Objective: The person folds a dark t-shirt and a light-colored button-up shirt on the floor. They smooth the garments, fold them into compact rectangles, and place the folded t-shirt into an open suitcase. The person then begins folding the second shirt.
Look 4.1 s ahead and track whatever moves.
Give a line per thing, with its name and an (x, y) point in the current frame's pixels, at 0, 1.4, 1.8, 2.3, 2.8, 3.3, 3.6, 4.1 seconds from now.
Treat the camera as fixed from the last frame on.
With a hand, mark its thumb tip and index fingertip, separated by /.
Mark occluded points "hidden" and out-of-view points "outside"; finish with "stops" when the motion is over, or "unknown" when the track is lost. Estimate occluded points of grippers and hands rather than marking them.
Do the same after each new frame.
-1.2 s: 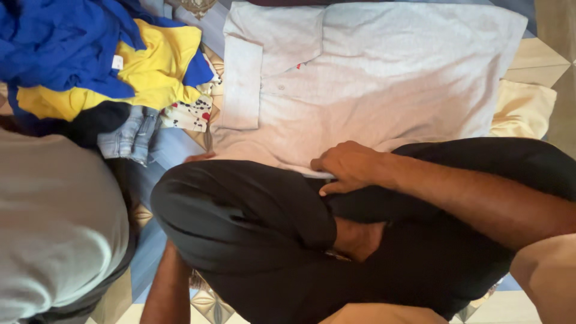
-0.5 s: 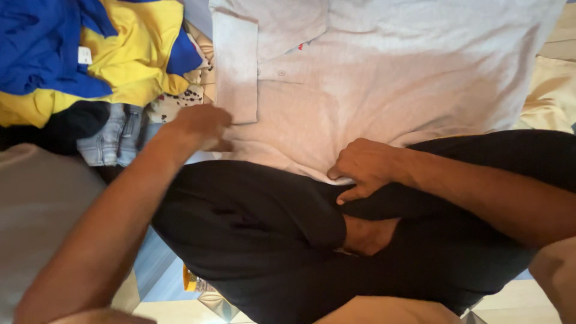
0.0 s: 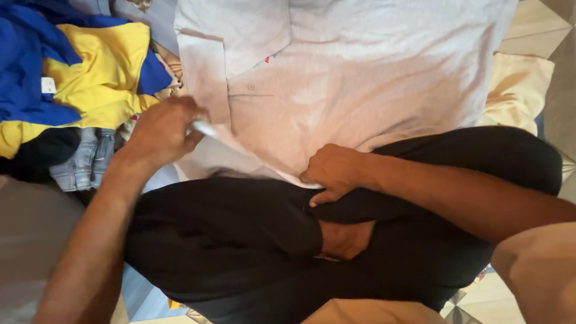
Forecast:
light grey polo shirt: (342, 81) (338, 84) (337, 86) (339, 83) (333, 87) (337, 84) (332, 84) (334, 91)
left hand: (198, 136)/(207, 122) (182, 169)/(183, 170) (186, 174)/(182, 179) (178, 183)/(184, 176) (163, 178)/(158, 156) (168, 181)/(176, 168) (158, 177)/(156, 173) (157, 184)/(156, 168)
right hand: (315, 206)/(316, 182) (315, 206)/(325, 192) (320, 210)/(329, 192) (314, 205)/(329, 186) (321, 210)/(331, 190) (292, 188)/(286, 174) (295, 203)/(280, 186) (345, 196)/(337, 177)

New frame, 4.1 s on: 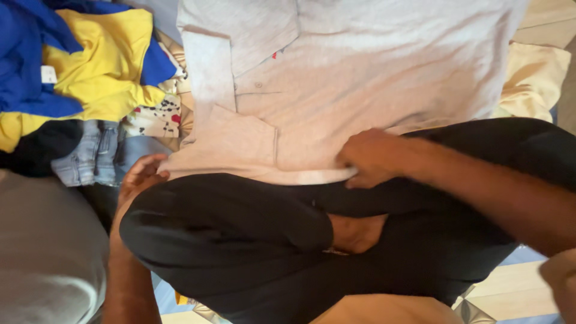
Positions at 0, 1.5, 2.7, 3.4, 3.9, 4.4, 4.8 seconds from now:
light grey polo shirt: (342, 79) (348, 68) (355, 71) (351, 44) (356, 33) stops
left hand: (163, 176)/(162, 160) (170, 164)/(172, 151) (138, 88)/(134, 78) (150, 14)/(148, 7) (157, 5)/outside outside outside
right hand: (353, 186)/(345, 168) (465, 114)/(463, 91) (547, 103)/(555, 97) outside outside outside outside

